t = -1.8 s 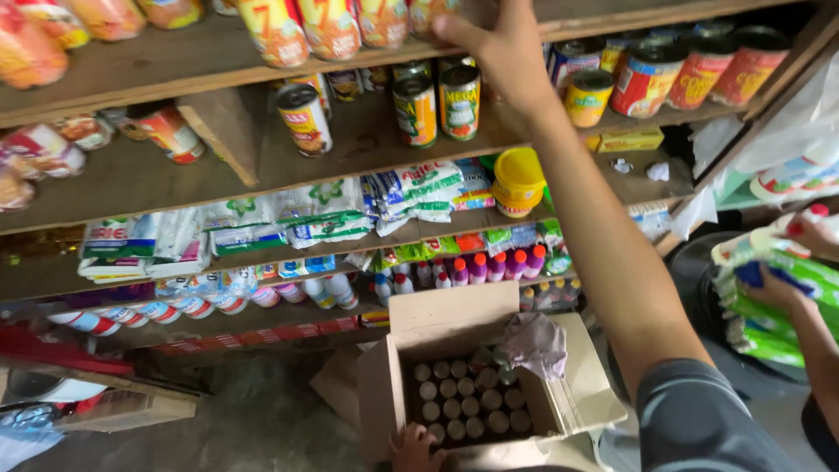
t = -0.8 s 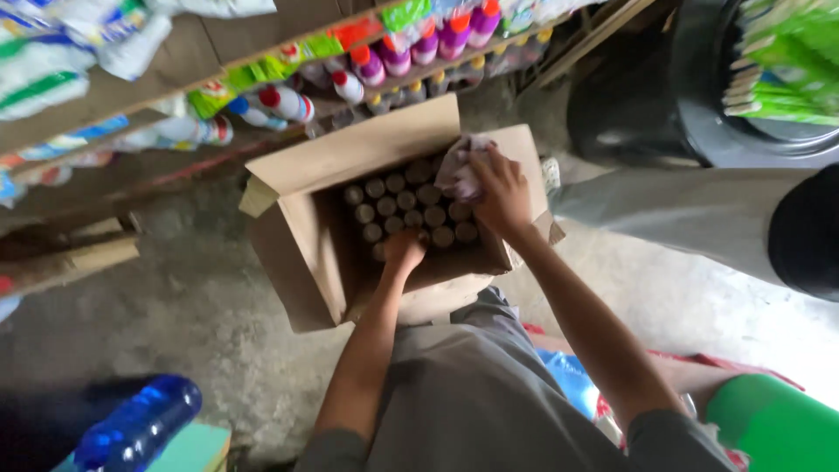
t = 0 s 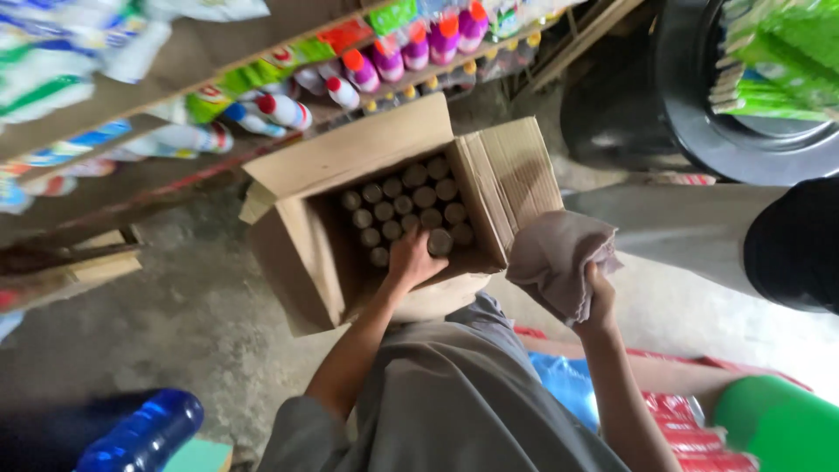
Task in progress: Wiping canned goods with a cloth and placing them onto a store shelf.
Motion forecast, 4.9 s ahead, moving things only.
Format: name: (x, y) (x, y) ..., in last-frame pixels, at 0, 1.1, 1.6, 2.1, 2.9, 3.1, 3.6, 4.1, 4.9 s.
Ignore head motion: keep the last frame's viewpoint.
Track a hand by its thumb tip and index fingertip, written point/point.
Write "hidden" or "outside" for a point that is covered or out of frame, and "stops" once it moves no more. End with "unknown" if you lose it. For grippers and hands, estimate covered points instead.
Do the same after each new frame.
pale mauve cloth: (558, 260) (391, 298) (387, 312) (383, 307) (416, 251) (428, 269) (412, 291) (415, 291) (435, 269)
red and yellow Lucky 7 can: (438, 243) (376, 226) (391, 202) (392, 204) (386, 241) (399, 231) (394, 227) (397, 229) (418, 252)
left hand: (442, 257)/(428, 242) (396, 240)/(393, 189) (432, 230)/(418, 193) (367, 256)/(399, 213) (402, 247)/(391, 217) (409, 248)/(395, 213) (384, 246)/(397, 208) (384, 242)/(402, 201) (441, 272)/(419, 246)
right hand: (595, 259)/(575, 260) (411, 324)/(405, 246) (401, 351)/(391, 286) (391, 358)/(370, 316) (424, 266)/(411, 226) (448, 285)/(424, 248) (412, 301)/(410, 264) (423, 296)/(428, 235) (423, 277)/(434, 226)

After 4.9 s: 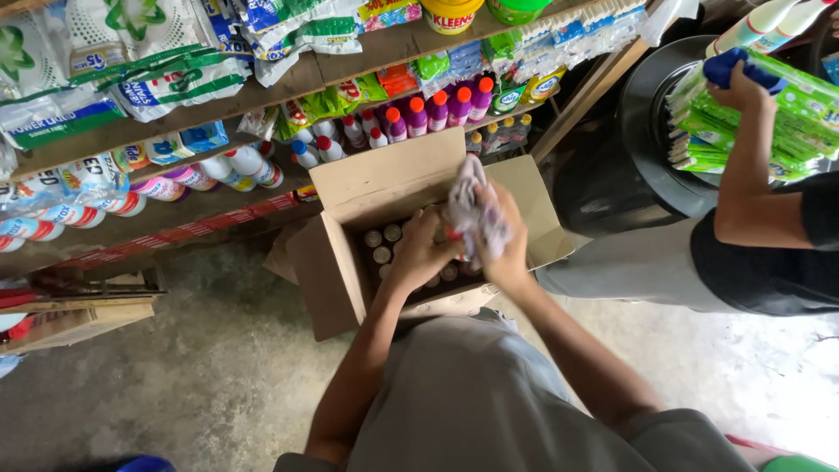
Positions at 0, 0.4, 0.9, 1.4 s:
pale mauve cloth: (476, 212) (459, 213) (476, 192) (487, 199)
red and yellow Lucky 7 can: (452, 229) (431, 220) (470, 228) (418, 229)
left hand: (471, 245)/(453, 226) (455, 229)/(433, 203) (484, 250)/(467, 209) (428, 228)/(419, 212)
right hand: (464, 227)/(472, 190) (458, 221)/(460, 211) (476, 197)/(467, 198) (477, 207)/(488, 201)

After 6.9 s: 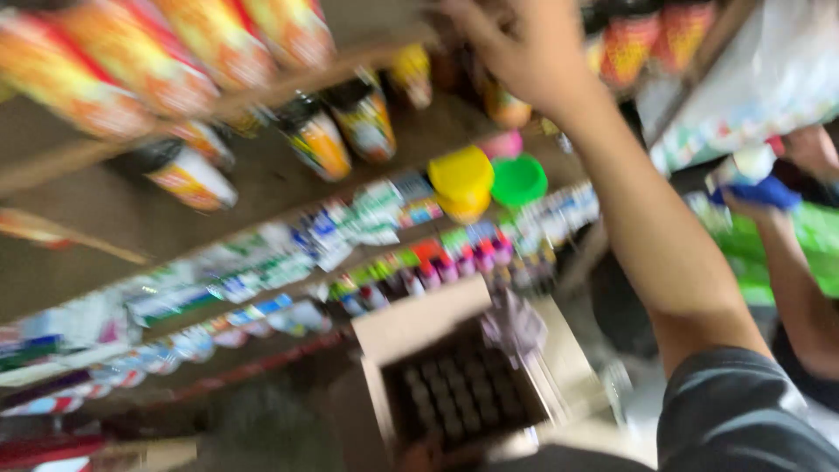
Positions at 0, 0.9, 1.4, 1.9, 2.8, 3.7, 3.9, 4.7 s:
pale mauve cloth: (513, 325) (520, 303) (633, 361) (593, 346) (498, 339) (504, 345) (529, 325) (518, 344)
red and yellow Lucky 7 can: hidden hidden (481, 362) (518, 350) (480, 331) (484, 334) (504, 341) (497, 333)
left hand: (439, 452)/(440, 449) (485, 356)/(469, 354) (491, 375)/(480, 368) (512, 359)/(496, 329) (466, 334)/(478, 325) (488, 339)/(494, 320) (485, 331)/(501, 319) (512, 345)/(500, 310)
right hand: (458, 4)/(458, 18) (525, 325)/(533, 286) (685, 362)/(657, 338) (602, 375)/(600, 341) (504, 359)/(502, 309) (513, 374)/(501, 333) (519, 312)/(513, 300) (523, 367)/(509, 344)

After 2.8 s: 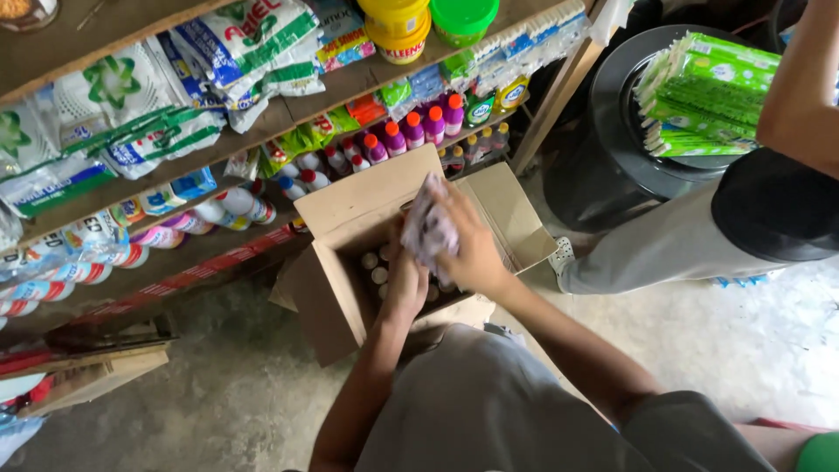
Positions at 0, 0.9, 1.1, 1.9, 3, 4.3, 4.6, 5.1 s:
pale mauve cloth: (430, 223) (438, 231) (469, 213) (453, 230) (439, 221) (451, 209) (430, 244) (445, 235)
red and yellow Lucky 7 can: (414, 220) (421, 225) (442, 232) (432, 221) hidden (431, 237) (412, 226) (414, 215)
left hand: (399, 223)/(414, 214) (424, 229)/(433, 210) (422, 221)/(440, 209) (449, 235)/(434, 194) (401, 216)/(418, 200) (401, 217)/(421, 213) (415, 214)/(411, 207) (406, 216)/(396, 201)
right hand: (437, 245)/(431, 187) (447, 261)/(431, 215) (457, 199)/(454, 190) (456, 252)/(440, 226) (437, 249)/(428, 205) (436, 212)/(444, 220) (428, 271)/(418, 236) (438, 254)/(440, 207)

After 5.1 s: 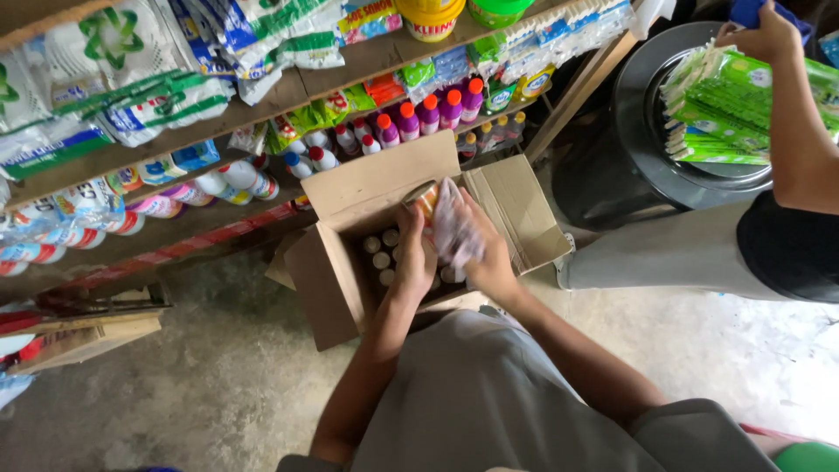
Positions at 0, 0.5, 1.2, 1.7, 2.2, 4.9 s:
pale mauve cloth: (455, 228) (474, 220) (474, 205) (465, 251) (470, 183) (476, 192)
red and yellow Lucky 7 can: (425, 206) (442, 220) (460, 226) (429, 219) (418, 219) outside
left hand: (418, 207)/(406, 189) (406, 200)/(438, 191) (475, 250)/(456, 204) (448, 233)/(422, 199) (409, 222)/(406, 203) unknown
right hand: (447, 248)/(453, 199) (469, 223)/(469, 204) (472, 206)/(462, 195) (453, 245)/(453, 245) (457, 219)/(458, 172) outside

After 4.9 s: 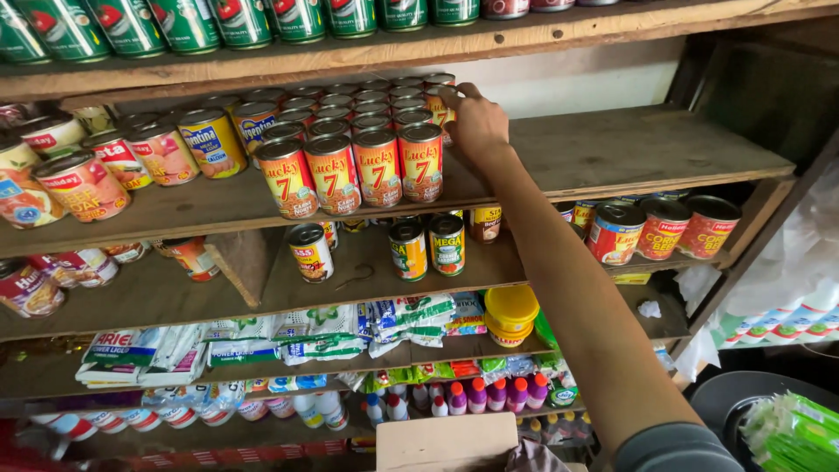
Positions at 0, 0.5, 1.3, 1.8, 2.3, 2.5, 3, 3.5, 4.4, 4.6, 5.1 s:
pale mauve cloth: (535, 459) (535, 459) (535, 459) (546, 456) outside outside outside outside outside outside outside
red and yellow Lucky 7 can: hidden hidden hidden hidden outside outside outside outside (501, 465) (512, 471) (511, 462)
right hand: (453, 127)/(443, 91) (460, 130)/(438, 85) (579, 390)/(577, 380) outside/(556, 444) outside outside outside outside outside outside outside

